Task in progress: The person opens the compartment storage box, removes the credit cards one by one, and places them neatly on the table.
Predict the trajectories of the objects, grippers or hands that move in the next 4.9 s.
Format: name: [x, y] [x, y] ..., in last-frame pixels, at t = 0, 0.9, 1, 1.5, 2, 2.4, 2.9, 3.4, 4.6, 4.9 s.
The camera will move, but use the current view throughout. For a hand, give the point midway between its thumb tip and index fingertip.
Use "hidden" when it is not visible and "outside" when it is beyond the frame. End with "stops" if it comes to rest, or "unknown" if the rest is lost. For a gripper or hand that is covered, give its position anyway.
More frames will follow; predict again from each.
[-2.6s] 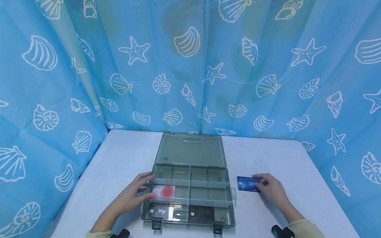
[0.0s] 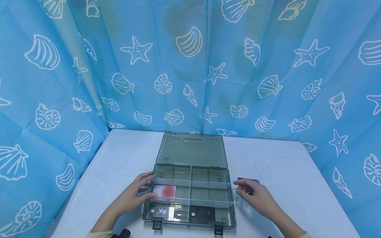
right hand: [236, 184] [225, 201] [224, 205] [221, 204] [217, 207] [213, 206] [214, 205] [213, 199] [200, 202] [201, 203]

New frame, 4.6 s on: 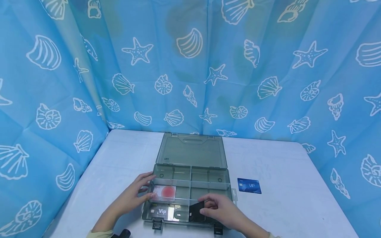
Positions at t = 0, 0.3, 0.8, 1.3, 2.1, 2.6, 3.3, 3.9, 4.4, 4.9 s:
black card: [198, 212] [198, 212] [201, 212] [209, 210] [236, 195] [253, 188] [272, 188] stops
right hand: [200, 202] [201, 203] [207, 202] [217, 198] [242, 185] [259, 179] [277, 179] stops

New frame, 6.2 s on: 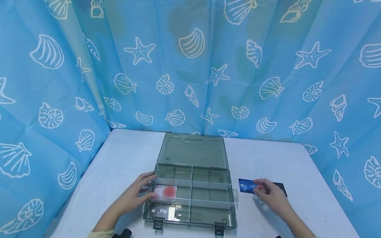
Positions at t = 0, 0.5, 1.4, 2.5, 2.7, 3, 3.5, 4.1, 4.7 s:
right hand: [254, 183] [242, 184] [224, 185] [201, 183] [194, 184] [186, 185] [182, 182] [178, 183] [174, 184]

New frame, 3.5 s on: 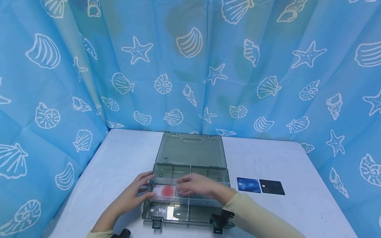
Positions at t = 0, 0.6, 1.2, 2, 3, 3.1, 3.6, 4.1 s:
right hand: [180, 181] [176, 182] [173, 184] [174, 178] [165, 181] [166, 182] [167, 183] [171, 182]

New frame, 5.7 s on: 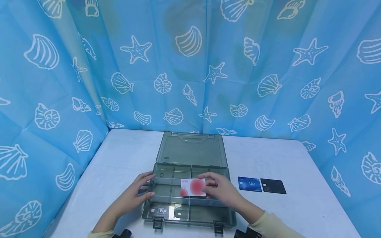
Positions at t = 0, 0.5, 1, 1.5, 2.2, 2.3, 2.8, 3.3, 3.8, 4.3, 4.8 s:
white card with red circles: [193, 188] [204, 187] [219, 187] [234, 190] [248, 195] [250, 196] [253, 200] stops
right hand: [202, 179] [214, 179] [228, 178] [243, 181] [258, 185] [259, 187] [260, 191] [257, 192] stops

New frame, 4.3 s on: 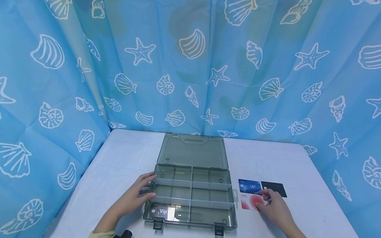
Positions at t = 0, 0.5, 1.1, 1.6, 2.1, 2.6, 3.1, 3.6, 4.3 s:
right hand: [258, 195] [258, 194] [254, 192] [247, 192] [237, 191] [227, 194] [217, 195] [208, 195] [196, 196]

